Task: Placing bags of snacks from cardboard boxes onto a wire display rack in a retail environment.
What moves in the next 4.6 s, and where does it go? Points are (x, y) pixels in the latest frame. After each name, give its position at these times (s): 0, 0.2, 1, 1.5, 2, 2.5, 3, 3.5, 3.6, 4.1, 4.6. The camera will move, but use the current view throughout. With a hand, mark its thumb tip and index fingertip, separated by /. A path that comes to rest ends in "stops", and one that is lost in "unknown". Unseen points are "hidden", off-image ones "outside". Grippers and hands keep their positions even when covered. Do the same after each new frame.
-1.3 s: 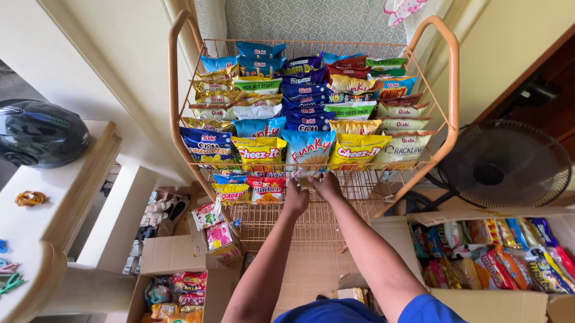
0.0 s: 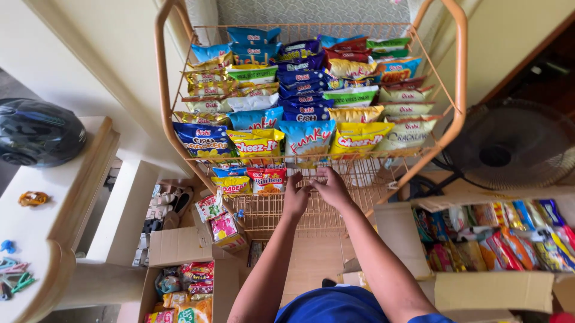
white Loaded snack bag: hidden hidden hidden hidden hidden (461, 223) (492, 236) (476, 233) (466, 231) (387, 208) (329, 202)
left hand: (309, 185)/(299, 173) (321, 194)/(317, 180) (413, 219)/(418, 215) (452, 228)/(454, 221) (447, 218)/(446, 211) (445, 215)/(436, 209) (493, 222)/(492, 221) (476, 214)/(477, 218) (466, 211)/(468, 214) (378, 189)/(375, 197) (314, 187)/(318, 190)
right hand: (311, 180)/(319, 168) (326, 192)/(325, 187) (420, 219)/(417, 218) (459, 230)/(457, 228) (441, 222)/(438, 214) (474, 224)/(480, 221) (510, 233)/(518, 226) (507, 235)/(493, 228) (495, 231)/(484, 226) (413, 204)/(404, 202) (344, 191)/(338, 194)

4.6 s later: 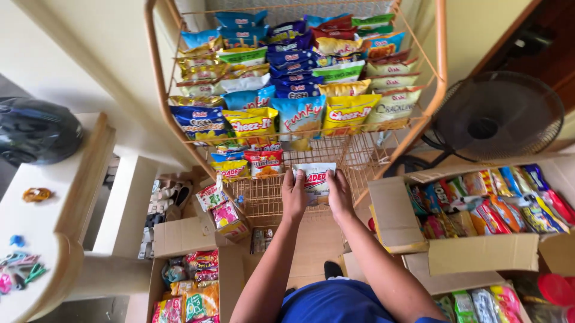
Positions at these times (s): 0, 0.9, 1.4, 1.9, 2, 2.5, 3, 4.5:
white Loaded snack bag: (315, 183) (284, 198) (280, 196) (273, 191) (273, 194) (281, 196) (281, 198) (294, 151)
left hand: (300, 170)/(304, 173) (261, 188)/(271, 194) (258, 184)/(264, 185) (277, 191)/(274, 184) (272, 191)/(269, 182) (260, 188)/(275, 184) (260, 192)/(276, 188) (288, 168)/(283, 149)
right hand: (329, 172)/(323, 175) (301, 181)/(291, 182) (294, 186)/(277, 191) (295, 191)/(281, 183) (292, 196)/(282, 187) (293, 195)/(292, 191) (295, 197)/(294, 190) (297, 155)/(304, 150)

